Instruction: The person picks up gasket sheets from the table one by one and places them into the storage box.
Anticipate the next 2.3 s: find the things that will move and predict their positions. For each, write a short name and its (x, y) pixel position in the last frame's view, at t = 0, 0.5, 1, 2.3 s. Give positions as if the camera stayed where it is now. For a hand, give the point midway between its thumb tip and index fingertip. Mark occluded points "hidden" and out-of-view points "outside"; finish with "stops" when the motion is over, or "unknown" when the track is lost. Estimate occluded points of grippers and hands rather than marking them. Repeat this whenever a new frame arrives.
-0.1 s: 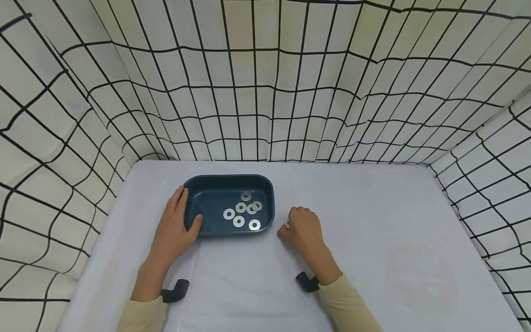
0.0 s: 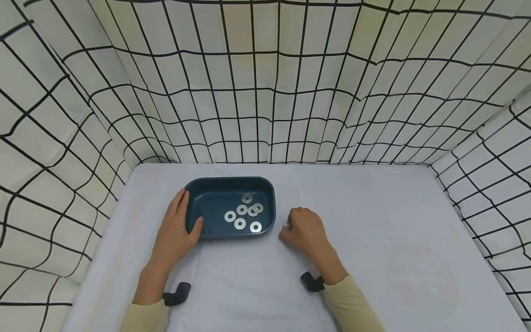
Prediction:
small metal ring gasket: (289, 224) (288, 214) (282, 198) (240, 193)
right hand: (279, 225) (278, 215) (270, 198) (230, 192)

